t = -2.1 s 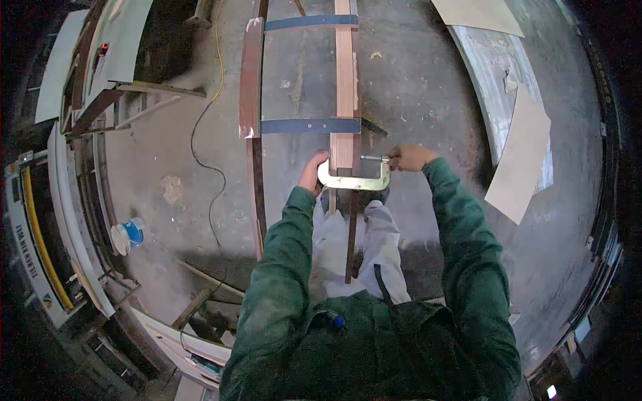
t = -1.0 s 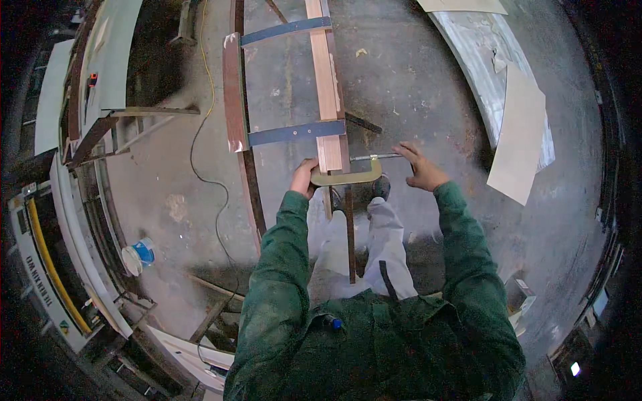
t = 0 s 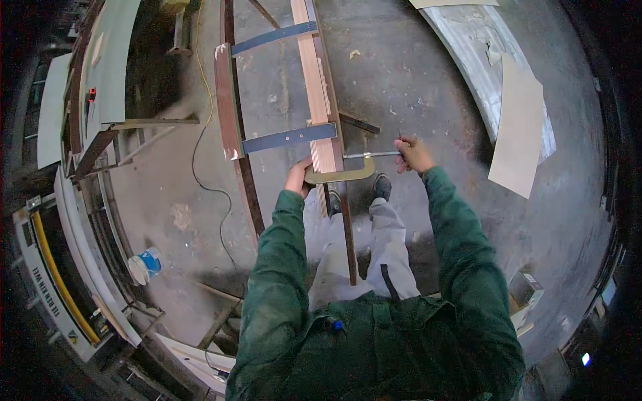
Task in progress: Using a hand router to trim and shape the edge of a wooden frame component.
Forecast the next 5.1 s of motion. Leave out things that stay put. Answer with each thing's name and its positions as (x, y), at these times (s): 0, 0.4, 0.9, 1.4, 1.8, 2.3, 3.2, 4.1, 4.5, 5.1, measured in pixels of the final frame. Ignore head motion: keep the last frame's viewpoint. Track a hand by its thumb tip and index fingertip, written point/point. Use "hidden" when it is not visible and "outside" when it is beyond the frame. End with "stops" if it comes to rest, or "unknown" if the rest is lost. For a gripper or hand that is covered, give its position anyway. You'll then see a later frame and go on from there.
left hand: (311, 157)/(318, 155) (310, 158)/(319, 157) (310, 161)/(318, 160) (312, 163)/(320, 162) (312, 163)/(320, 161) (326, 168)/(328, 166) (325, 168)/(326, 164) (333, 152)/(331, 154) (317, 170)/(297, 165) (341, 46)/(313, 31)
right hand: (397, 142)/(397, 143) (395, 144)/(401, 133) (396, 146)/(398, 148) (400, 144)/(401, 150) (399, 142)/(399, 140) (394, 160)/(387, 143) (389, 144)/(392, 150) (451, 215)/(455, 209) (444, 186)/(440, 191) (510, 110)/(508, 110)

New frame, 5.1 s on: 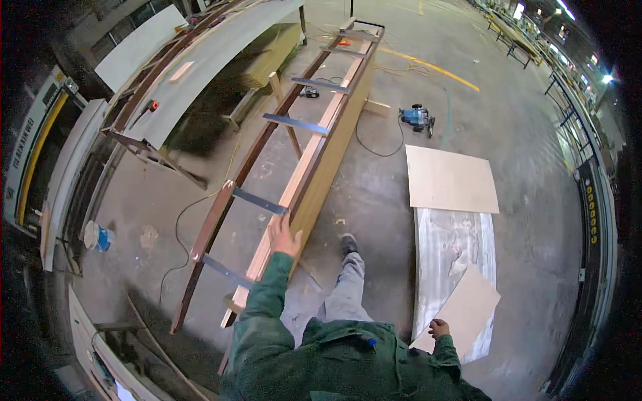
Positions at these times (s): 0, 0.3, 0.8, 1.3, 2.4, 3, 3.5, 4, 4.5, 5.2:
olive-green metal C-clamp: (234, 307) (234, 307) (234, 307) (234, 307) (249, 311) (251, 302) (251, 301) (251, 289) stops
left hand: (300, 233)/(286, 214) (305, 197)/(289, 180) (311, 265)/(291, 266) (304, 338)/(316, 324) (304, 326)/(304, 321) (298, 337)/(300, 328) (301, 320)/(296, 337) (338, 144)/(321, 129) (334, 124)/(320, 115) (357, 81)/(342, 73)
right hand: (431, 322)/(431, 320) (429, 282)/(429, 283) (348, 181)/(343, 177) (290, 239)/(265, 234) (287, 236)/(275, 225) (286, 236)/(277, 223) (302, 242)/(275, 237) (433, 181)/(431, 177) (448, 185)/(450, 186) (429, 122)/(430, 126)

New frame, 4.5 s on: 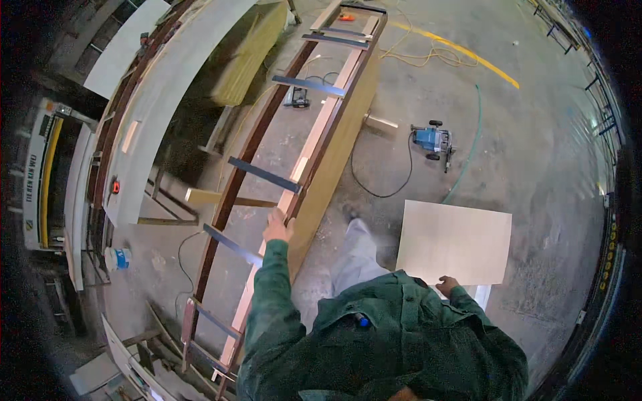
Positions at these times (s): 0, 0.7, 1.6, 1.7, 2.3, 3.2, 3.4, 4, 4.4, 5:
blue electric hand router: (432, 140) (432, 140) (429, 144) (431, 145) (427, 136) (361, 250) (365, 289) (337, 348) (282, 380) outside
left hand: (293, 220)/(274, 207) (333, 138)/(309, 123) (278, 174)/(254, 170) (284, 172)/(262, 163) (331, 140)/(312, 132) (362, 267)/(355, 254) (346, 292)/(339, 281) (329, 297)/(327, 285) (304, 274)/(310, 260) (293, 352)/(287, 342)
right hand: (436, 285)/(440, 280) (437, 196)/(440, 195) (435, 134)/(436, 130) (436, 135)/(437, 132) (443, 142)/(437, 129) (367, 233)/(341, 242) (354, 290)/(336, 310) (299, 354)/(287, 370) (270, 384)/(256, 386) (237, 395)/outside

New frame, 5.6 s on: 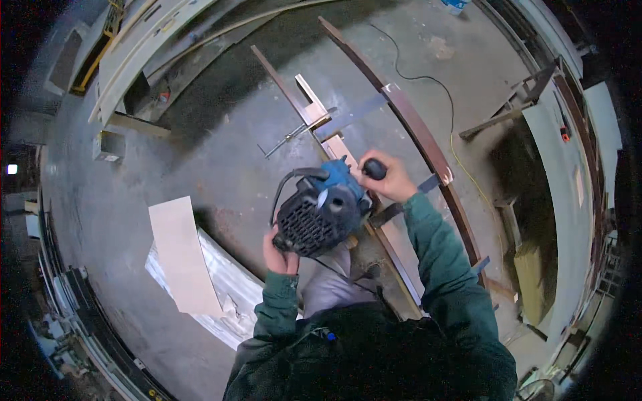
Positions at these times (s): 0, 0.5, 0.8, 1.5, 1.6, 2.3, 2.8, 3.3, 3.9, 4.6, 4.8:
blue electric hand router: (326, 206) (349, 183) (347, 163) (352, 164) (350, 166) (357, 183) (362, 185) (362, 170) (358, 158) (353, 144) (338, 158)
left hand: (275, 232)/(283, 212) (326, 238)/(295, 221) (306, 253)/(277, 236) (293, 175)/(304, 180) (294, 178)/(305, 183) (299, 185)/(307, 192) (305, 190)/(314, 192) (306, 190)/(315, 191) (301, 177)/(306, 179) (293, 157)/(299, 160) (288, 156)/(295, 159)
right hand: (362, 180)/(365, 170) (374, 149)/(376, 140) (381, 137)/(379, 137) (393, 121)/(385, 126) (391, 121)/(383, 126) (397, 137)/(394, 154) (402, 137)/(394, 151) (408, 134)/(399, 143) (395, 117)/(384, 121) (395, 93)/(382, 92) (386, 93)/(372, 105)

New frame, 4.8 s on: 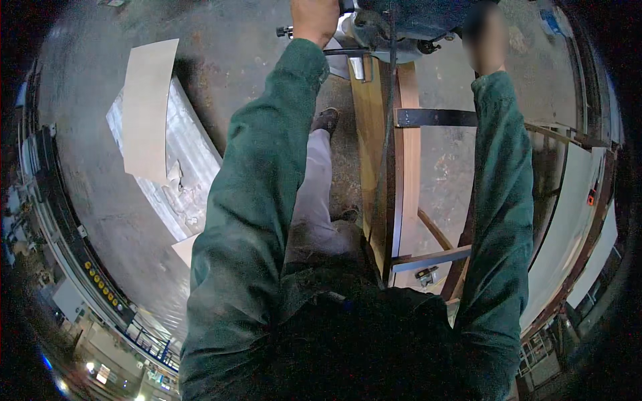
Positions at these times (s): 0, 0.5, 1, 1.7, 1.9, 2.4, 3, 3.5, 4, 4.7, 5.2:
blue electric hand router: (411, 16) (420, 20) (430, 13) (444, 13) (449, 15) (453, 23) (458, 47) (453, 56) (456, 50) (456, 63) (455, 45)
left hand: outside outside outside outside outside outside/(372, 2) (385, 17)/(384, 28) (386, 30)/(381, 41) (387, 16)/(378, 25) outside/(388, 9) outside
right hand: (503, 2)/outside (514, 9)/(497, 21) (494, 8)/outside (500, 12)/(484, 4) (500, 14)/(485, 6) (502, 25)/(488, 18) (511, 54)/(498, 45) (505, 62)/(499, 48) (514, 57)/(498, 44) (515, 58)/(501, 42) (513, 50)/(498, 36)

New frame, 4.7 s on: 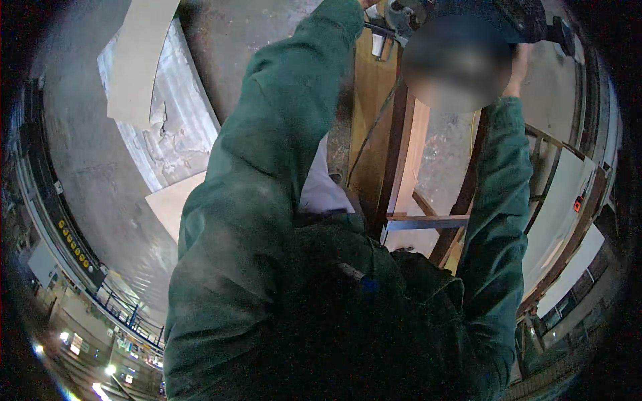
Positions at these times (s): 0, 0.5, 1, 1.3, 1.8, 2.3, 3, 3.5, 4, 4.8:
blue electric hand router: (466, 25) (468, 9) outside outside outside (474, 13) (474, 3) outside outside outside
right hand: (520, 37)/(509, 23) (519, 29)/(507, 16) (517, 3)/outside outside (522, 17)/(508, 5) (523, 32)/(509, 20) (523, 27)/(511, 16) (524, 8)/outside (531, 22)/(518, 8) (525, 8)/outside

